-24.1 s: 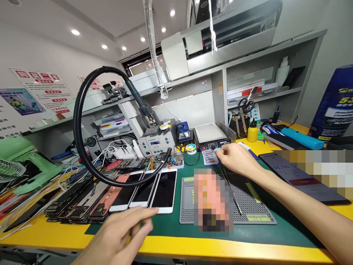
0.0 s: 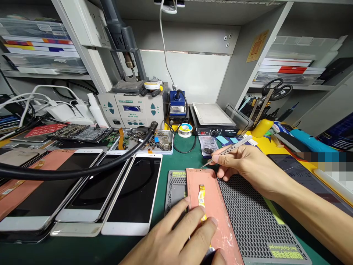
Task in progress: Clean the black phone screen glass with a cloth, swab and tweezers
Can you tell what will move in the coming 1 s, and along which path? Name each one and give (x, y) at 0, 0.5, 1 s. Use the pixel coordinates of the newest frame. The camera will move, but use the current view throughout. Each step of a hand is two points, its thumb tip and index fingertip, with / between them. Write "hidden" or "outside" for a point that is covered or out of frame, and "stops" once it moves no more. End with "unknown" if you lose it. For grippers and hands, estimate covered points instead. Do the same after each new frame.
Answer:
right hand: (210, 157)/(210, 163) (210, 155)/(212, 161) (216, 158)/(217, 169)

